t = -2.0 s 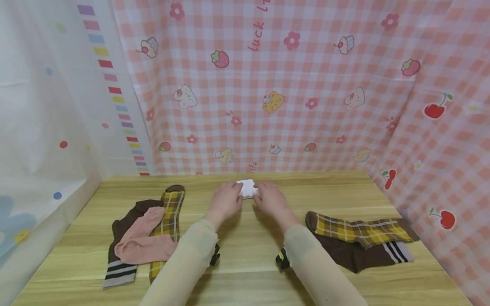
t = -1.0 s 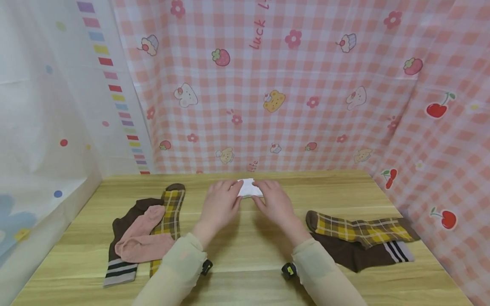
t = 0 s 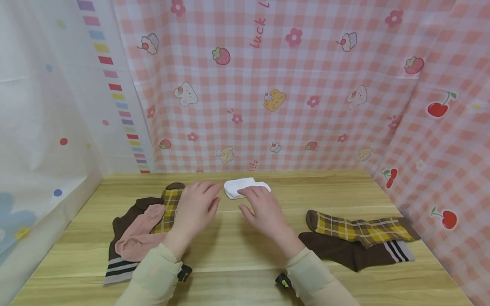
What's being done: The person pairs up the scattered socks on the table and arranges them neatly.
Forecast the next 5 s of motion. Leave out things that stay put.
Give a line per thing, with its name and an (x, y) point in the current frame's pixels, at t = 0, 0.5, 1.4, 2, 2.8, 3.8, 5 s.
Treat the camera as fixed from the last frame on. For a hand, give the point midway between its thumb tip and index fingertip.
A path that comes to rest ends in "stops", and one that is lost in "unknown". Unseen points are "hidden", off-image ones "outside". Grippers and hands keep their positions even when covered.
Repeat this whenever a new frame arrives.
pink ankle sock: (148, 245) (148, 245) (148, 245) (148, 245) (148, 245) (160, 245) (160, 245)
left hand: (220, 190) (204, 189) (179, 199) (167, 205) (153, 221) (147, 234) (142, 235)
right hand: (238, 196) (227, 195) (204, 206) (195, 215) (185, 230) (180, 236) (183, 244)

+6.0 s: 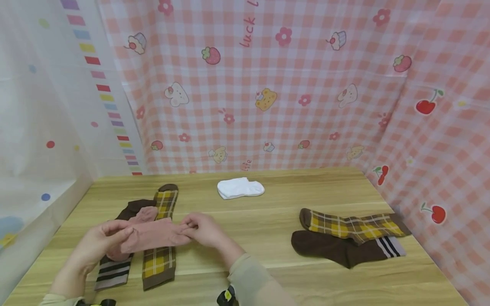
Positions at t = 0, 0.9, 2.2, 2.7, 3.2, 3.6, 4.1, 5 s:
pink ankle sock: (155, 235) (177, 220) (214, 204) (223, 203) (231, 202) (235, 207) (238, 209) (238, 211)
left hand: (139, 226) (156, 212) (194, 196) (205, 195) (214, 195) (220, 198) (224, 200) (222, 201)
right hand: (183, 227) (203, 209) (236, 193) (244, 194) (251, 194) (256, 198) (259, 201) (260, 200)

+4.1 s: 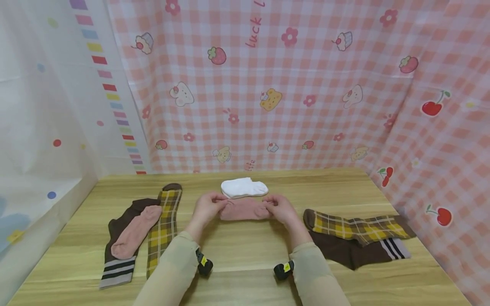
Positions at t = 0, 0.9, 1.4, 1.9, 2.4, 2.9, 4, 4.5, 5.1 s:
left hand: (227, 200) (226, 201) (223, 196) (223, 195) (223, 195) (220, 195) (187, 195) (171, 200) (155, 206)
right hand: (262, 202) (264, 200) (260, 194) (254, 193) (248, 195) (240, 197) (218, 205) (208, 207) (198, 209)

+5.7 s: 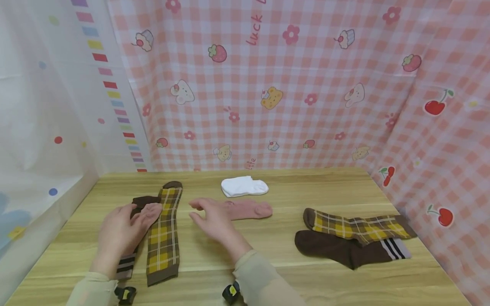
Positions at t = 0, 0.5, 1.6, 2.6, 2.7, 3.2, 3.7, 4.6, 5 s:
pink ankle sock: (143, 224) (140, 228) (141, 226) (165, 236) stops
left hand: (143, 209) (136, 215) (134, 220) (164, 226) (165, 226) (165, 227) (156, 226) (148, 232) (147, 237)
right hand: (192, 206) (189, 205) (187, 204) (189, 204) (189, 204) (189, 206) (188, 210) (190, 213) (190, 217)

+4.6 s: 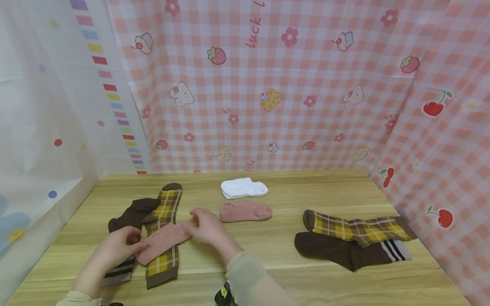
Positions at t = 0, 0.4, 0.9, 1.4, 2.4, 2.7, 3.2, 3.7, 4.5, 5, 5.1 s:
pink ankle sock: (163, 241) (163, 241) (163, 241) (164, 241) (165, 231) (165, 228) (169, 225) (179, 221) (203, 211) (215, 207) (218, 206)
left hand: (148, 234) (146, 240) (147, 242) (147, 241) (148, 229) (147, 224) (150, 221) (160, 214) (181, 202) (195, 200) (197, 199)
right hand: (189, 215) (189, 219) (190, 222) (191, 222) (193, 218) (194, 215) (198, 213) (207, 210) (228, 200) (240, 197) (243, 197)

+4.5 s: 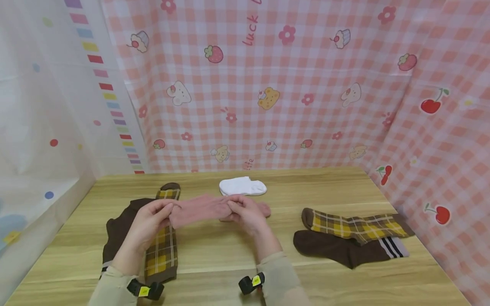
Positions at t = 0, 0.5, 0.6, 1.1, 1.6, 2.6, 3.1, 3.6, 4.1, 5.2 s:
pink ankle sock: (201, 210) (213, 206) (216, 205) (231, 203) (240, 203) (244, 205) stops
left hand: (179, 202) (193, 199) (195, 199) (208, 196) (217, 196) (223, 197) (224, 199) (222, 200) (225, 198) (235, 214)
right hand: (226, 199) (239, 196) (242, 195) (252, 195) (260, 197) (265, 198) (264, 202) (265, 201) (261, 197) (247, 216)

